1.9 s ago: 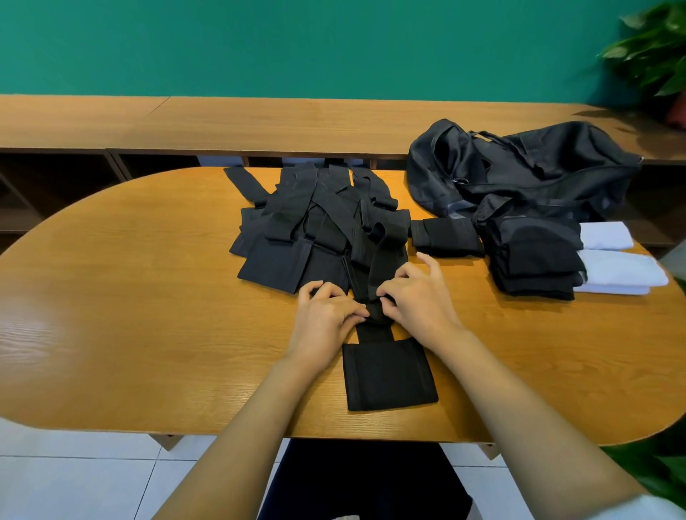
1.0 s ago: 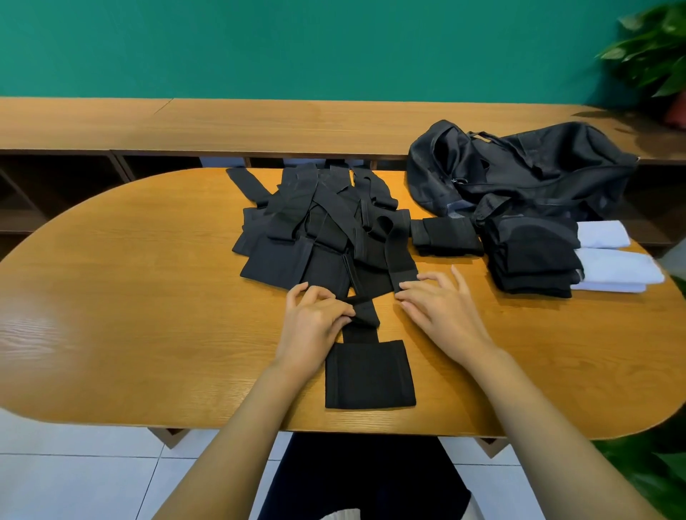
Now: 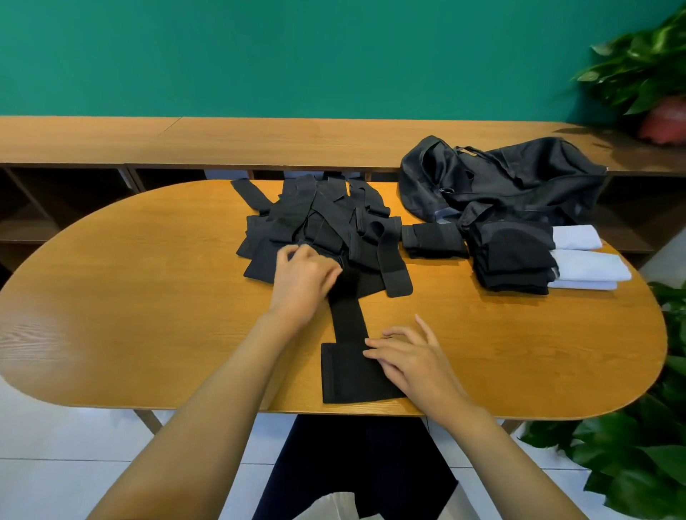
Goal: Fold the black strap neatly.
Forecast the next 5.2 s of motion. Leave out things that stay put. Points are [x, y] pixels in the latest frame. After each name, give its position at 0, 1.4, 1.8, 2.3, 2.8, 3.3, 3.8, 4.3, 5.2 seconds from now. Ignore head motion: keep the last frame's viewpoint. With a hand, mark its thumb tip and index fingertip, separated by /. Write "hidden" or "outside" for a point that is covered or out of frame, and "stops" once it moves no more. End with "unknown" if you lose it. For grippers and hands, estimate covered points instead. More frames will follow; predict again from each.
black wrist wrap strap: [359, 362] [353, 360] [357, 350] [359, 339] [353, 353] [348, 355] [353, 363] [354, 343] [343, 321]
left hand: [335, 265]/[335, 269] [348, 388]/[340, 361] [338, 353]/[330, 333] [331, 327]/[312, 300] [327, 339]/[317, 314] [340, 344]/[338, 316] [350, 390]/[352, 356] [327, 351]/[317, 327] [332, 336]/[325, 324]
right hand: [378, 363]/[363, 353] [375, 373]/[370, 359] [378, 343]/[376, 335] [367, 314]/[373, 313] [366, 327]/[366, 314] [359, 357]/[349, 333] [367, 395]/[362, 356] [370, 331]/[370, 320] [341, 362]/[345, 347]

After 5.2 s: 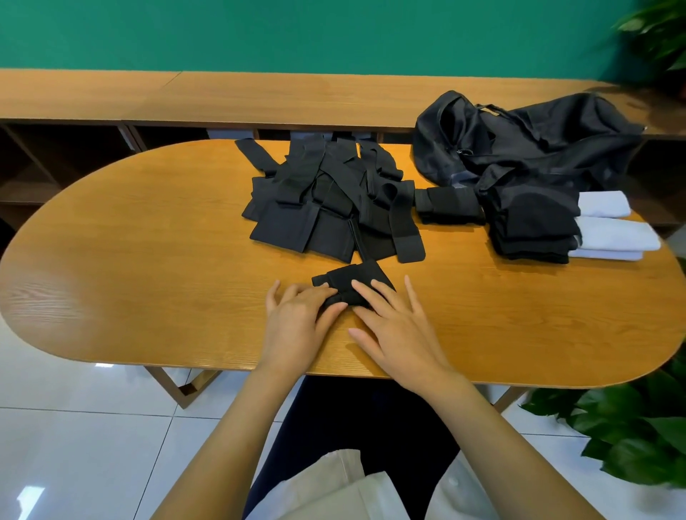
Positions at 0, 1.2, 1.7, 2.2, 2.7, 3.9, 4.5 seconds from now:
black wrist wrap strap: [353, 284] [446, 192] [448, 195] [455, 185] [453, 184] [458, 188] [458, 188]
left hand: [341, 300]/[333, 288] [416, 214]/[416, 204] [421, 229]/[425, 206] [410, 223]/[412, 213] [377, 241]/[385, 227] [344, 259]/[353, 245] [367, 264]/[371, 252]
right hand: [349, 326]/[353, 312] [452, 219]/[456, 207] [469, 205]/[470, 204] [454, 215]/[464, 204] [441, 229]/[420, 200] [425, 227]/[414, 206] [399, 275]/[398, 265]

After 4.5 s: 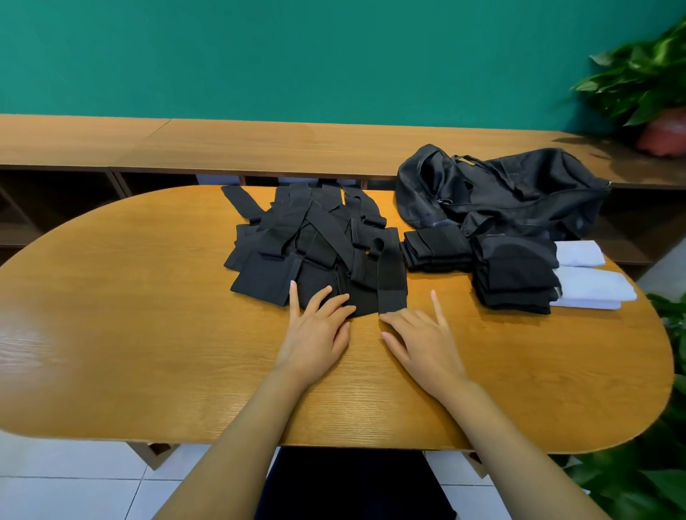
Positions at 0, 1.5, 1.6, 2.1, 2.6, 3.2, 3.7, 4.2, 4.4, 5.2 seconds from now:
black wrist wrap strap: [374, 292] [355, 317] [355, 320] [363, 322] [367, 328] [378, 350] [377, 351] [381, 352] [379, 351] [385, 354]
black wrist wrap strap: [317, 282] [317, 282] [317, 282] [317, 282] [317, 282] [317, 329] [309, 328] stops
left hand: [350, 320]/[355, 305] [318, 337]/[335, 323] [315, 339]/[333, 327] [334, 340]/[347, 328] [346, 348]/[329, 290] [344, 362]/[341, 323] [361, 365]/[360, 356] [358, 373]/[358, 348] [345, 363]/[355, 347] [355, 356]/[334, 326]
right hand: [384, 330]/[382, 318] [394, 305]/[389, 303] [409, 291]/[407, 286] [378, 234]/[387, 194] [383, 351]/[379, 330] [395, 364]/[389, 353] [387, 379]/[391, 347] [411, 364]/[404, 344] [413, 368]/[403, 343] [415, 355]/[422, 332]

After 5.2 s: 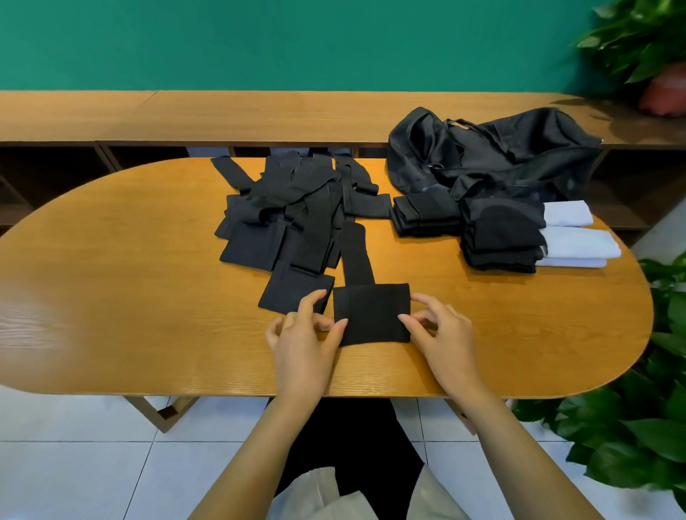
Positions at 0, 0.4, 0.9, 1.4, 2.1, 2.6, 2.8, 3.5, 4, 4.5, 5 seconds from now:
black wrist wrap strap: [371, 312] [363, 315] [360, 315] [362, 317] [373, 324] [373, 320] [374, 320] [369, 299] [370, 306] [373, 315] [375, 295]
left hand: [341, 314]/[321, 286] [335, 318]/[324, 292] [359, 331]/[349, 304] [364, 337]/[355, 305] [373, 353]/[366, 309] [372, 340]/[365, 314] [364, 336]/[359, 322] [343, 286]/[329, 263] [373, 326]/[363, 288] [370, 330]/[365, 307] [354, 297]/[342, 270]
right hand: [399, 312]/[406, 290] [385, 312]/[393, 287] [383, 319]/[367, 300] [384, 306]/[377, 285] [388, 316]/[379, 291] [388, 337]/[382, 318] [390, 332]/[386, 319] [383, 279]/[386, 261] [386, 307]/[378, 289] [389, 335]/[383, 311] [394, 286]/[392, 278]

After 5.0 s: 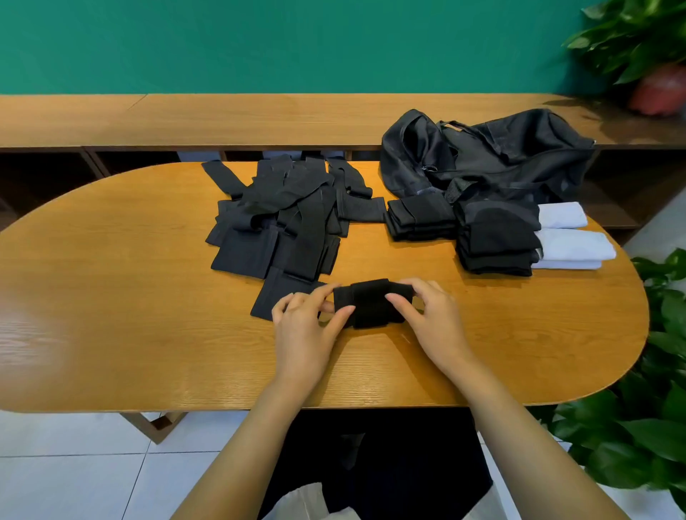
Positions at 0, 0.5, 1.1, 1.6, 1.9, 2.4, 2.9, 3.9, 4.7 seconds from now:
black wrist wrap strap: [371, 302] [360, 297] [426, 258] stops
black wrist wrap strap: [286, 294] [286, 294] [294, 289] [295, 300] [306, 304] [370, 327] [368, 326] [343, 298] [369, 319]
left hand: [349, 304]/[336, 277] [316, 297]/[309, 280] [307, 296]/[306, 282] [287, 300]/[281, 282] [288, 316]/[291, 299] [350, 348]/[353, 324] [338, 333]/[343, 328] [310, 279]/[304, 262] [311, 245]/[301, 219]
right hand: [389, 293]/[388, 285] [353, 312]/[352, 294] [411, 275]/[426, 252] [324, 319]/[318, 284] [316, 333]/[313, 302] [389, 346]/[378, 326] [402, 346]/[391, 320] [357, 285]/[360, 258] [356, 317]/[359, 287]

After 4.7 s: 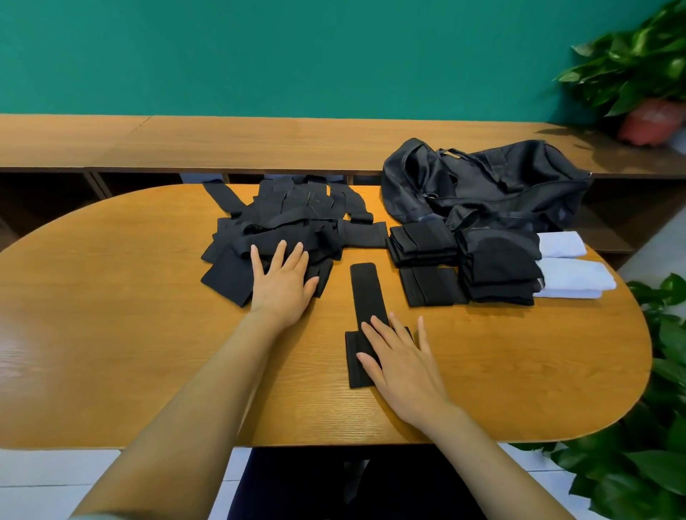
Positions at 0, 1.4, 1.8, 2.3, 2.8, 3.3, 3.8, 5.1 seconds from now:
black wrist wrap strap: [375, 352] [371, 357] [371, 346] [363, 323] [361, 327] [363, 338] [368, 321] [412, 277]
left hand: [315, 272]/[305, 246] [356, 382]/[352, 363] [344, 346]/[335, 320] [334, 315]/[315, 281] [359, 346]/[351, 310] [362, 359]/[353, 341] [351, 324]/[342, 298] [323, 311]/[322, 300]
right hand: [361, 349]/[363, 316] [392, 374]/[387, 357] [391, 342]/[387, 322] [378, 309]/[383, 283] [374, 339]/[369, 318] [381, 347]/[376, 340] [377, 311]/[381, 297] [401, 319]/[417, 298]

